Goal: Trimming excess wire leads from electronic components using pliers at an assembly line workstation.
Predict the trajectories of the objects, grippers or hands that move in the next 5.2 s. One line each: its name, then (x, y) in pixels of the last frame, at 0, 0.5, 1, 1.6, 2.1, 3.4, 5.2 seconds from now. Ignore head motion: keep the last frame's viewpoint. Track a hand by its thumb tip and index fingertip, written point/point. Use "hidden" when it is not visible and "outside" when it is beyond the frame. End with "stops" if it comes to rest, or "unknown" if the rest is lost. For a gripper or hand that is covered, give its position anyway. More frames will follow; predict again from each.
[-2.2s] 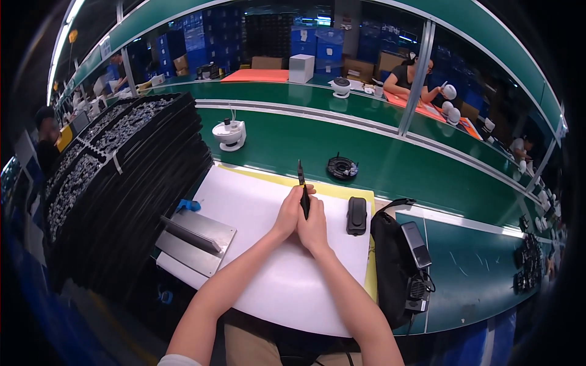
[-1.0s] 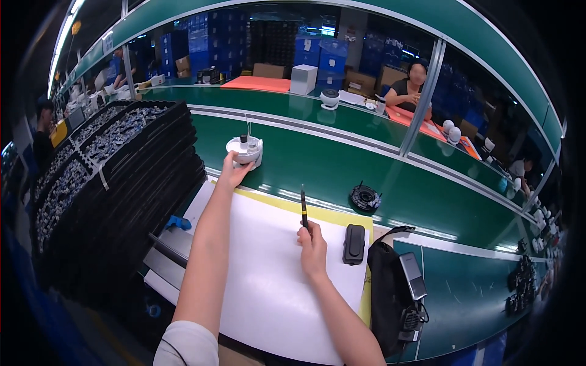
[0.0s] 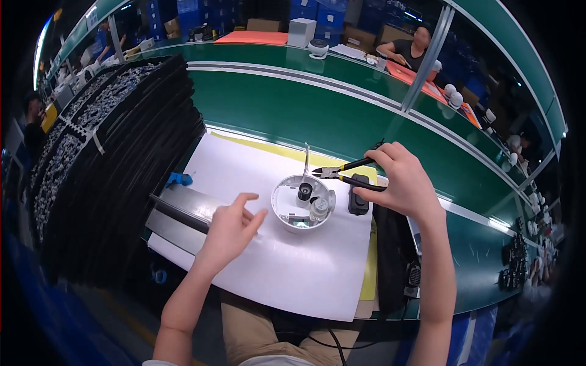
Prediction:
black and yellow cutting pliers: (344, 173) (328, 172) (342, 175) (347, 186) (340, 184) (334, 181) (323, 271)
white round camera housing with wires: (302, 203) (302, 203) (302, 203) (302, 203) (302, 203) (302, 203) (397, 133)
left hand: (269, 222)/(262, 203) (283, 187)/(283, 183) (296, 182)/(295, 175) (304, 184)/(302, 183) (304, 184)/(302, 183) (303, 184)/(301, 183) (331, 124)/(344, 133)
right hand: (364, 190)/(372, 158) (354, 182)/(350, 150) (364, 187)/(363, 155) (369, 199)/(369, 167) (363, 196)/(365, 164) (358, 190)/(356, 164) (329, 290)/(341, 264)

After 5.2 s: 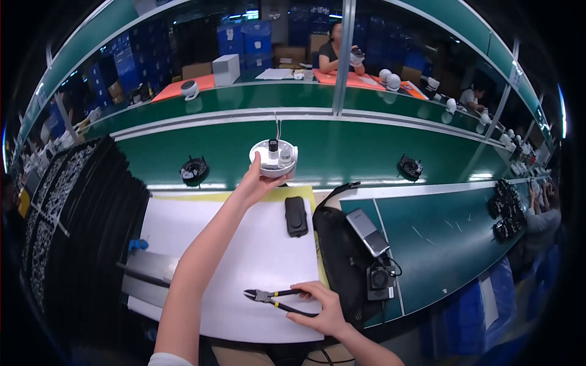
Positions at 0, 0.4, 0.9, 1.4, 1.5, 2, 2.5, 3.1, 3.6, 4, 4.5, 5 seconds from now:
black and yellow cutting pliers: (278, 299) (274, 297) (243, 198) (231, 213) (230, 212) (208, 216) (198, 211) (193, 211) (193, 210) (213, 212) (224, 204) (220, 207)
white round camera housing with wires: (274, 157) (372, 160) stops
left hand: (256, 158)/(274, 161) (262, 152)/(268, 164) (227, 224)/(248, 214) (235, 227)/(236, 215) (235, 228)/(239, 214) (222, 223)/(234, 213) (218, 223)/(219, 216) (212, 220)/(213, 215) (196, 221)/(201, 205) (208, 222)/(217, 212) (225, 223)/(227, 212) (215, 221)/(227, 213)
right hand: (291, 316)/(295, 289) (285, 310)/(293, 284) (247, 216)/(242, 213) (239, 226)/(238, 216) (242, 225)/(238, 218) (238, 227)/(237, 213) (224, 233)/(222, 217) (219, 234)/(219, 215) (208, 236)/(214, 214) (220, 239)/(225, 218) (227, 230)/(232, 224) (222, 233)/(228, 217)

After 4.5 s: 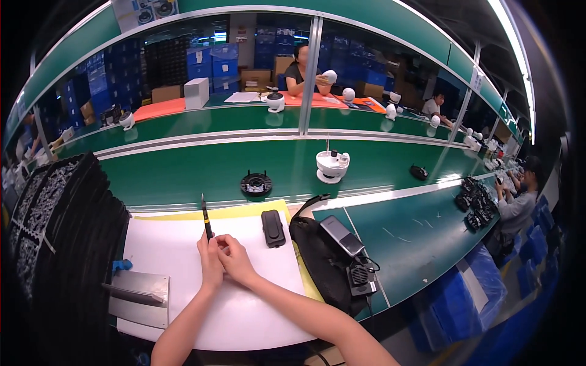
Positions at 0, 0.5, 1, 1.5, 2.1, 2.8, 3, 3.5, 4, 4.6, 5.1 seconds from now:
left hand: (210, 240)/(209, 230) (199, 239)/(209, 231) (198, 237)/(213, 228) (195, 238)/(212, 227) (196, 238)/(211, 228) (203, 237)/(212, 228) (209, 237)/(212, 228) (210, 238)/(212, 227) (209, 240)/(207, 227) (215, 236)/(213, 226) (214, 236)/(213, 227)
right hand: (212, 247)/(216, 242) (208, 250)/(211, 234) (210, 248)/(214, 238) (206, 249)/(215, 235) (207, 248)/(213, 235) (209, 248)/(215, 239) (211, 248)/(214, 237) (209, 248)/(216, 231) (208, 251)/(214, 228) (213, 247)/(217, 230) (210, 247)/(217, 234)

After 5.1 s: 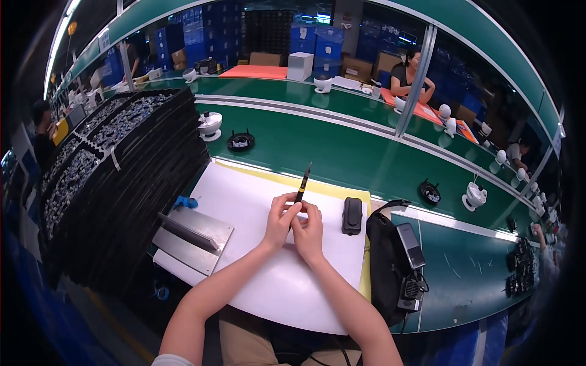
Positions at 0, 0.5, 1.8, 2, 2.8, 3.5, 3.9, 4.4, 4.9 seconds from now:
black and yellow cutting pliers: (301, 191) (296, 193) (332, 188) (339, 187) (338, 190) (334, 189) (339, 192) (373, 215) (342, 260)
white round camera housing with wires: (210, 125) (210, 125) (210, 125) (210, 125) (210, 125) (262, 130) (257, 137) (296, 232) (295, 229)
left hand: (297, 206)/(298, 197) (290, 205)/(294, 196) (350, 354)/(371, 338) outside (245, 155)/(247, 160) (252, 137)/(244, 137) (237, 143)/(239, 141) (276, 210)/(284, 205) (281, 232)/(281, 222)
right hand: (290, 215)/(299, 204) (286, 216)/(300, 201) (318, 198)/(319, 200) (328, 194)/(321, 198) (329, 197)/(321, 198) (324, 199)/(317, 199) (335, 196)/(323, 199) (373, 236)/(358, 227) (350, 285)/(354, 263)

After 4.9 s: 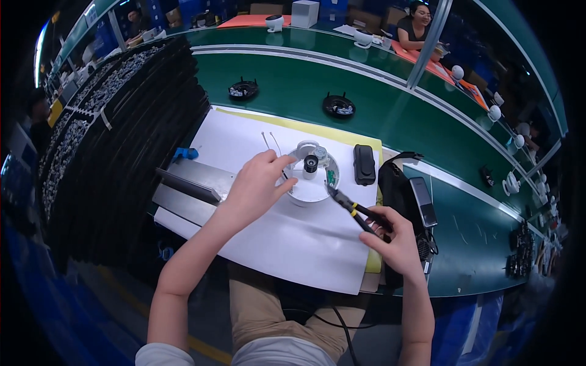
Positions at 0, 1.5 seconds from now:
black and yellow cutting pliers: (356, 211) (311, 183)
left hand: (291, 178)/(291, 167) (285, 157)/(282, 156)
right hand: (364, 239)/(368, 215) (323, 206)/(341, 182)

